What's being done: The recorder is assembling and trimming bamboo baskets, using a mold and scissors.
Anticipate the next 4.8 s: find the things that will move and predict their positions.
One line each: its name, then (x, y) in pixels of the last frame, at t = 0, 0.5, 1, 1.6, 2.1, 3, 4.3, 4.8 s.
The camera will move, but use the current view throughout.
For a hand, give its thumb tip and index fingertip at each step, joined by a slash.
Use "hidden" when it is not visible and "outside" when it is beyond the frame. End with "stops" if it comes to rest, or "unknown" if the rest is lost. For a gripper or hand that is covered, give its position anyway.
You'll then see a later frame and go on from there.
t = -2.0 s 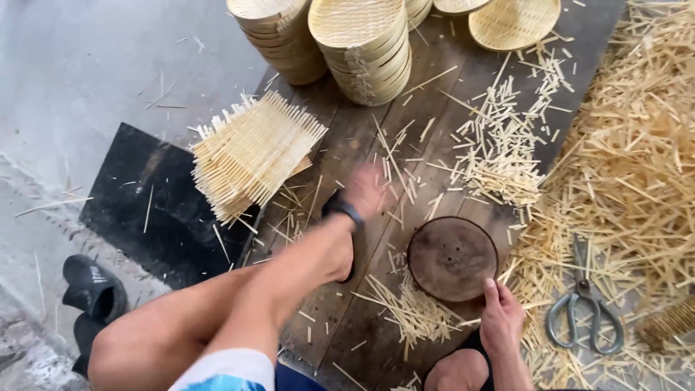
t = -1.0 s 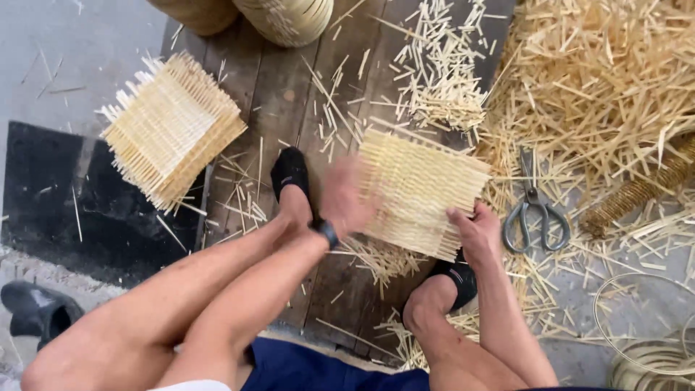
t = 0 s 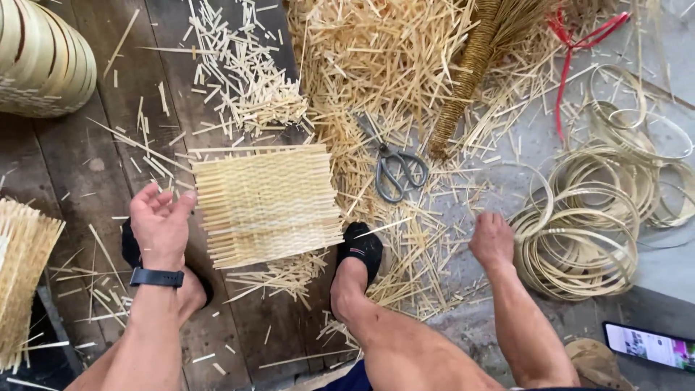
woven bamboo mat: (267, 206) (267, 206) (267, 206) (267, 206) (267, 206) (283, 206) (293, 191) (291, 206)
thin bamboo ring: (510, 203) (493, 192) (308, 224) (308, 266) (277, 184) (281, 205) (294, 195) (290, 208)
left hand: (192, 198)/(157, 189) (190, 199)/(159, 188) (261, 186)/(272, 193) (234, 175)/(260, 220) (184, 158)/(208, 173) (232, 206)/(228, 201) (251, 208)/(242, 203) (277, 175)/(279, 167)
right hand: (477, 230)/(479, 222) (465, 200)/(464, 198) (306, 229)/(305, 203) (275, 211)/(262, 211) (337, 116)/(329, 140) (323, 192)/(326, 187) (329, 184)/(333, 179) (292, 242)/(299, 261)

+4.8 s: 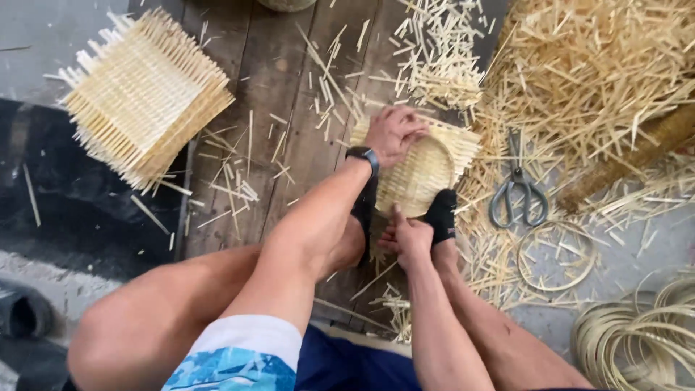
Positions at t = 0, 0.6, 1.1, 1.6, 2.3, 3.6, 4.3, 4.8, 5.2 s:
round dark wooden mold: hidden hidden hidden hidden (408, 139) (429, 157) (433, 155) (429, 153) (429, 149)
woven bamboo mat: (417, 174) (420, 168) (416, 164) (410, 166) (382, 100) (445, 107) (468, 120) hidden hidden
thin bamboo ring: (415, 176) (417, 169) (413, 167) (407, 168) hidden hidden (432, 155) stops
large metal scissors: (517, 180) (517, 180) (517, 180) (517, 180) (505, 171) (477, 169) stops
left hand: (423, 140)/(428, 133) (420, 120)/(424, 118) (416, 117)/(420, 119) (415, 130)/(410, 117) (406, 161)/(388, 124) (433, 183)/(451, 128) (443, 179)/(447, 125) (419, 194)/(454, 151) (441, 187)/(453, 140)
right hand: (397, 206)/(392, 226) (398, 201)/(400, 202) (437, 119)/(436, 114) (524, 114)/(511, 122) (495, 205)/(523, 190) (493, 181)/(503, 186) (492, 179)/(512, 169) (495, 182)/(506, 179) (490, 179)/(503, 173)

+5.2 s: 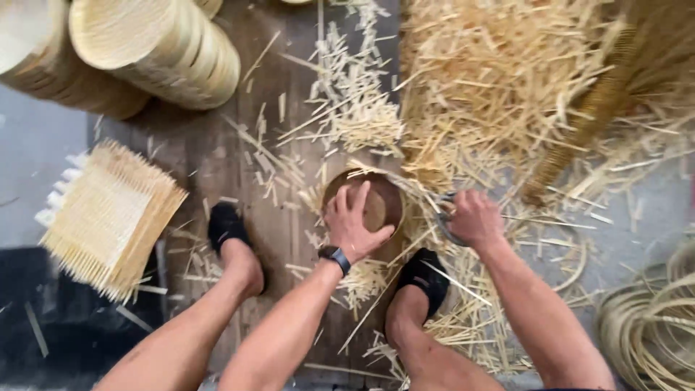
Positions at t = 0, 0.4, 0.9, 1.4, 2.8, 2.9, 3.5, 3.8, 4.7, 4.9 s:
round dark wooden mold: (365, 204) (365, 204) (366, 209) (370, 210) (369, 218) (371, 224) (374, 222) (377, 226) (373, 216) (391, 218)
thin bamboo ring: (364, 206) (365, 205) (365, 209) (369, 210) (369, 218) (371, 224) (374, 222) (377, 227) (370, 214) (382, 212)
large metal scissors: (437, 202) (437, 201) (426, 199) (423, 198) (470, 192) stops
left hand: (388, 235)/(383, 191) (369, 242)/(380, 196) (381, 231)/(367, 182) (380, 235)/(372, 183) (376, 178)/(372, 171) (386, 190)/(380, 183) (344, 184)/(340, 193) (346, 213)/(340, 209) (343, 234)/(343, 225) (370, 221)/(366, 206)
right hand: (449, 211)/(463, 201) (442, 216)/(455, 210) (434, 215)/(456, 198) (431, 212)/(457, 197) (447, 222)/(451, 218) (408, 223)/(410, 219) (408, 234)/(408, 235) (413, 234)/(413, 239) (405, 230)/(418, 219) (382, 227)/(413, 207)

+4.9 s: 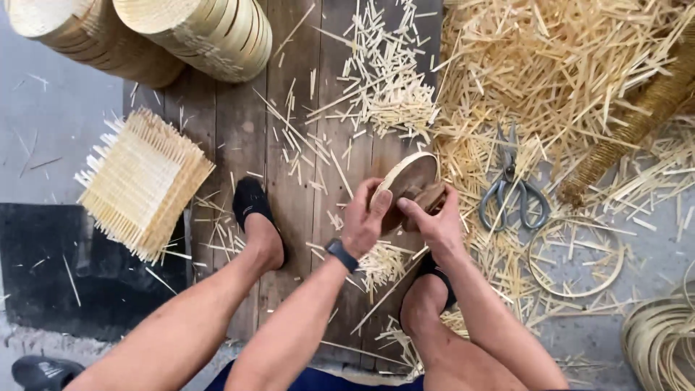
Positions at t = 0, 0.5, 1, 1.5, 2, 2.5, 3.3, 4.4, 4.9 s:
round dark wooden mold: (413, 195) (489, 200) (492, 208) (489, 208) (489, 209) (408, 188) (376, 177) (376, 177) hidden
woven bamboo mat: hidden (382, 173) (386, 144) outside outside outside stops
woven bamboo mat: hidden hidden hidden hidden hidden (144, 152) (134, 138) (123, 101) (395, 183)
thin bamboo ring: (404, 189) (382, 173) (386, 144) outside outside outside stops
left hand: (392, 195)/(388, 179) (347, 156)/(352, 156) (376, 191)/(383, 172) (159, 2)/outside (174, 9)/outside (175, 177)/(154, 166) (182, 178)/(169, 151) (106, 150)/(103, 149) (357, 230)/(367, 216)
right hand: (404, 203)/(438, 186) (518, 204)/(506, 185) (477, 213)/(522, 181) (479, 212)/(530, 179) (482, 210)/(534, 181) (450, 189)/(444, 181) (433, 202)/(428, 201) (452, 203)/(446, 204) (429, 190)/(433, 181)

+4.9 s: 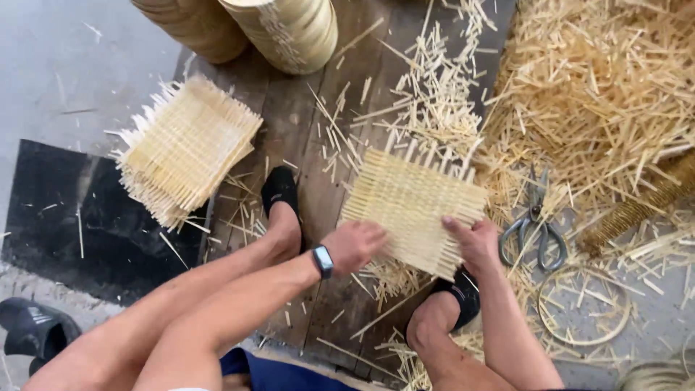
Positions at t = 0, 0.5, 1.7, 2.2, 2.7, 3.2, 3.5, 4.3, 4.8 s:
woven bamboo mat: (415, 209) (404, 208) (431, 248) (431, 248) (431, 248) (431, 248) (431, 248) (432, 217) (431, 220)
thin bamboo ring: (584, 307) (584, 307) (503, 293) (461, 337) (469, 218) (453, 225) (445, 202) (435, 212) (435, 214)
left hand: (374, 246)/(386, 234) (364, 202)/(362, 193) (480, 215)/(493, 224) (439, 192)/(430, 247) (402, 170)/(414, 184) (422, 161)/(409, 179) (402, 163)/(399, 160) (394, 202)/(389, 195) (394, 205)/(388, 202)
right hand: (445, 220)/(448, 213) (437, 215)/(449, 210) (521, 269)/(544, 224) (449, 253)/(455, 255) (577, 208)/(534, 214) (522, 200)/(523, 237) (492, 216)/(497, 213) (482, 219)/(485, 217) (480, 218)/(487, 217)

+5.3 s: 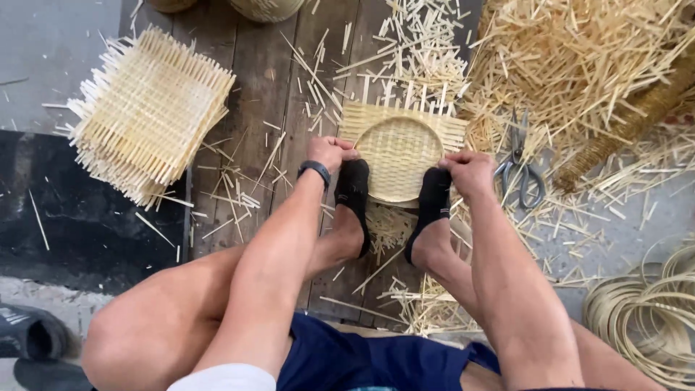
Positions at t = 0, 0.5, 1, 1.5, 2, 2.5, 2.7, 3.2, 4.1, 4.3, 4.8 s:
round dark wooden mold: hidden hidden hidden hidden hidden hidden hidden hidden (398, 139) (398, 136) (417, 148)
woven bamboo mat: (400, 157) (413, 158) (406, 159) (406, 142) (407, 148) (404, 153) (409, 155) (393, 163) (471, 125) (474, 128) (452, 102)
thin bamboo ring: (400, 160) (410, 165) (402, 162) (400, 152) (397, 161) (393, 168) (394, 171) (385, 173) hidden hidden hidden
large metal scissors: (517, 163) (517, 163) (517, 163) (517, 163) (517, 163) (517, 163) (517, 163) (517, 163) (501, 165) (495, 179) (468, 171)
left hand: (356, 152)/(351, 147) (409, 120)/(404, 108) (405, 115)/(407, 112) (402, 105)/(398, 105) (396, 123)/(403, 124) (396, 118)/(389, 118) (384, 121)/(371, 100) (352, 143)/(353, 148) (374, 186)/(388, 172) (421, 156)/(385, 111) (432, 180)/(431, 131)
right hand: (443, 161)/(448, 157) (392, 194)/(389, 205) (390, 198)/(391, 195) (389, 185)/(387, 194) (419, 131)/(428, 116) (416, 116)/(413, 114) (390, 111)/(387, 116) (368, 124)/(385, 130) (484, 190)/(512, 182) (480, 209)/(480, 206) (463, 191)/(486, 178)

